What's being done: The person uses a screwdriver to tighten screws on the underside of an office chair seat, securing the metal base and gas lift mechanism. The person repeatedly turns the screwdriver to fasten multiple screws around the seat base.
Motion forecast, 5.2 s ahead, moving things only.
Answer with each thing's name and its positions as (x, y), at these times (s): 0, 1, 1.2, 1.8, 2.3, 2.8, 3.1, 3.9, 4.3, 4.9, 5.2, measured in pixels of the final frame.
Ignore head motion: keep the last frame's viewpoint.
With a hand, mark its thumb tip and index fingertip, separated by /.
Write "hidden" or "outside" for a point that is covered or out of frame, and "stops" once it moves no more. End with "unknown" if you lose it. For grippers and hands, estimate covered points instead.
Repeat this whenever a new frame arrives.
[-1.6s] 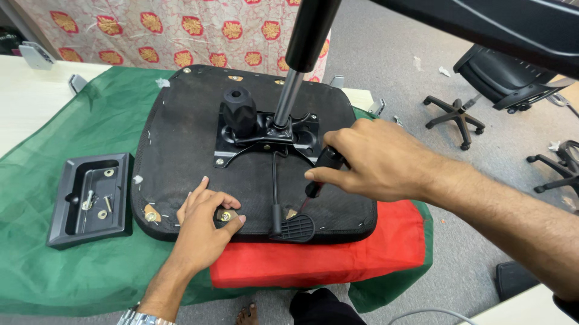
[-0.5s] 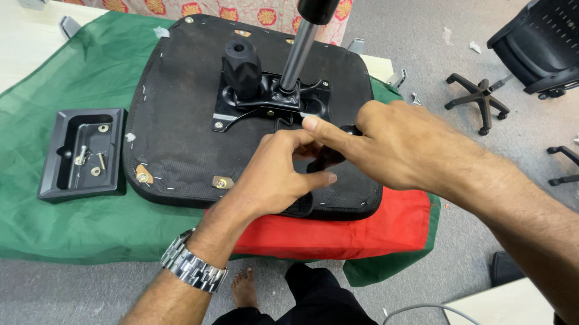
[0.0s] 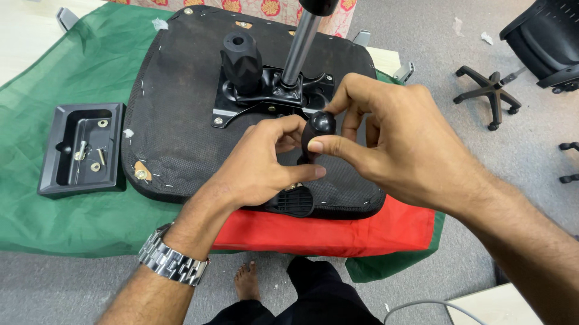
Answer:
black-handled screwdriver: (313, 143) (329, 140) (317, 133) (323, 130) (331, 130) (328, 134) (326, 137) (336, 134) (334, 138) (333, 141) (324, 152)
left hand: (320, 174)/(313, 151) (320, 178)/(306, 156) (314, 164)/(305, 149) (316, 155)/(312, 144) (322, 151)/(323, 139) (309, 154)/(317, 140) (309, 158)/(312, 139) (298, 157)/(300, 150) (283, 158)/(286, 157) (280, 161)/(283, 160) (282, 168)/(282, 162)
right hand: (318, 145)/(334, 120) (319, 148)/(362, 136) (314, 144)/(313, 116) (308, 142)/(321, 124) (313, 137)/(340, 129) (305, 141)/(335, 132) (298, 149)/(338, 131) (313, 135)/(334, 125) (312, 143)/(331, 129) (310, 150)/(331, 130) (302, 165)/(326, 138)

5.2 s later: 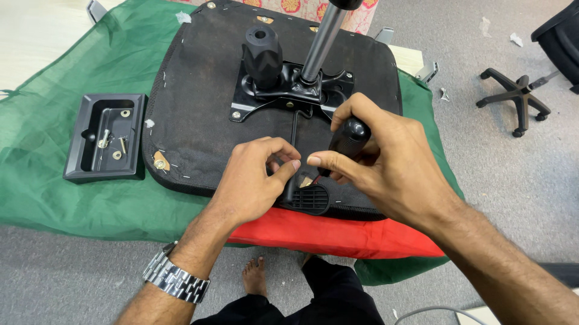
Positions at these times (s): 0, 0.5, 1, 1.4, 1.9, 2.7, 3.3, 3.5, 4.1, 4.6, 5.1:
black-handled screwdriver: (340, 150) (343, 150) (334, 131) (322, 130) (323, 131) (327, 122) (328, 120) (329, 120) (344, 133) (347, 136) (325, 127)
left hand: (296, 164)/(296, 159) (297, 165)/(298, 164) (326, 172)/(315, 159) (331, 159)/(315, 142) (335, 161)/(310, 143) (342, 155)/(310, 143) (343, 153)/(315, 138) (345, 154)/(316, 138) (338, 160)/(333, 143) (338, 158)/(326, 141) (333, 154)/(315, 151)
right hand: (317, 162)/(342, 135) (314, 158)/(344, 132) (304, 140)/(332, 114) (315, 145)/(344, 118) (330, 138)/(314, 101) (328, 128)/(321, 95) (333, 126)/(321, 95) (333, 126)/(320, 95) (338, 153)/(331, 120) (349, 164)/(333, 125) (337, 150)/(330, 110)

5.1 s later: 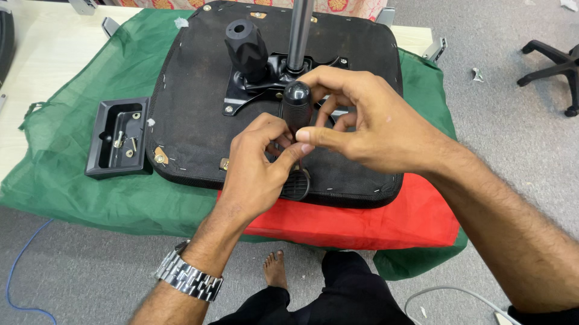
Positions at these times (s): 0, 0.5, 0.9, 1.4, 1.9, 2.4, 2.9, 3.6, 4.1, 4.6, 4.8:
black-handled screwdriver: (296, 117) (298, 121) (297, 120) (298, 117) (300, 116) (305, 119) (321, 133) (309, 123) (321, 118) (329, 133) (325, 133)
left hand: (310, 144)/(295, 142) (321, 153)/(290, 149) (319, 150)/(288, 149) (321, 148)/(291, 148) (309, 147)/(294, 145) (315, 149)/(303, 140) (326, 156)/(326, 130) (310, 149)/(319, 131) (270, 160)/(270, 133) (247, 189)/(232, 143) (248, 189)/(232, 142)
right hand: (301, 138)/(294, 100) (310, 144)/(287, 112) (306, 138)/(280, 114) (307, 132)/(280, 111) (309, 127)/(287, 95) (305, 130)/(351, 107) (329, 115)/(373, 96) (318, 130)/(340, 114) (309, 127)/(315, 100) (308, 132)/(330, 116) (308, 136)/(328, 124)

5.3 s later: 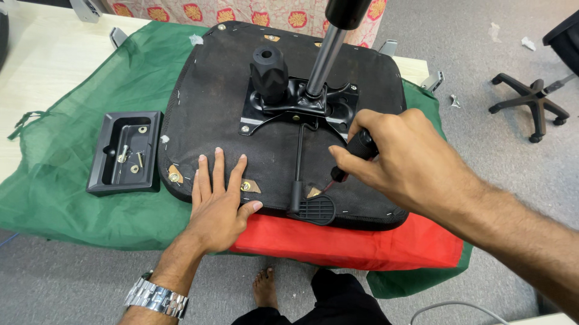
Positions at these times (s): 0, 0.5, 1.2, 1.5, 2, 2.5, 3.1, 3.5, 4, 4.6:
black-handled screwdriver: (351, 158) (345, 164) (342, 173) (340, 167) (348, 168) (344, 161) (353, 157) (355, 161) (346, 150) (337, 150)
right hand: (333, 153)/(354, 142) (345, 174)/(395, 154) (343, 160)/(389, 169) (330, 155)/(367, 140) (344, 177)/(377, 148) (337, 168)/(370, 142) (347, 158)/(376, 144) (335, 169)/(347, 132) (336, 156)/(341, 136) (331, 161)/(324, 127)

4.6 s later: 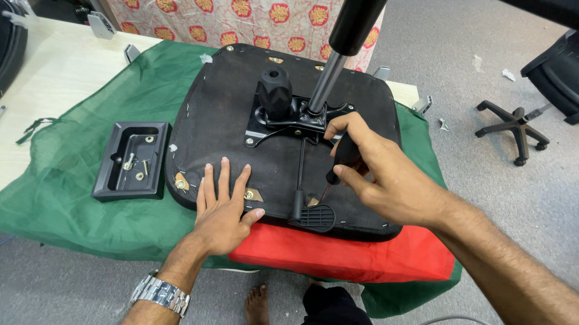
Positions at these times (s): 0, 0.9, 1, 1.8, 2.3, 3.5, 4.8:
black-handled screwdriver: (341, 162) (352, 167) (352, 168) (361, 172) (352, 177) (345, 177) (350, 168)
right hand: (335, 171)/(330, 140) (352, 176)/(354, 154) (351, 177)/(353, 155) (363, 182)/(369, 156) (343, 185)/(382, 164) (349, 194)/(340, 182) (341, 180)/(344, 165)

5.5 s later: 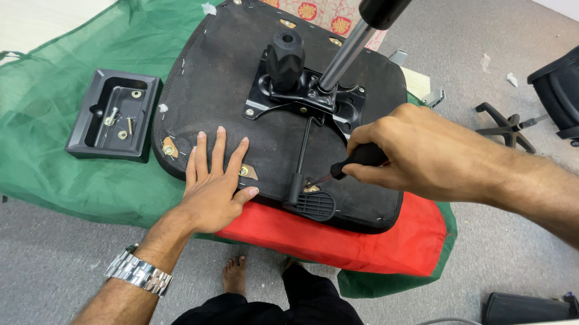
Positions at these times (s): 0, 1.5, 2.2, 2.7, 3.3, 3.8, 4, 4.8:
black-handled screwdriver: (351, 162) (358, 169) (357, 171) (352, 170) (371, 172) (359, 173) (353, 170) (362, 169)
right hand: (355, 173)/(360, 161) (347, 178)/(367, 165) (348, 187)/(355, 166) (339, 171)/(363, 170) (362, 187)/(361, 169) (358, 188)/(360, 168) (355, 182)/(369, 167) (364, 182)/(360, 163)

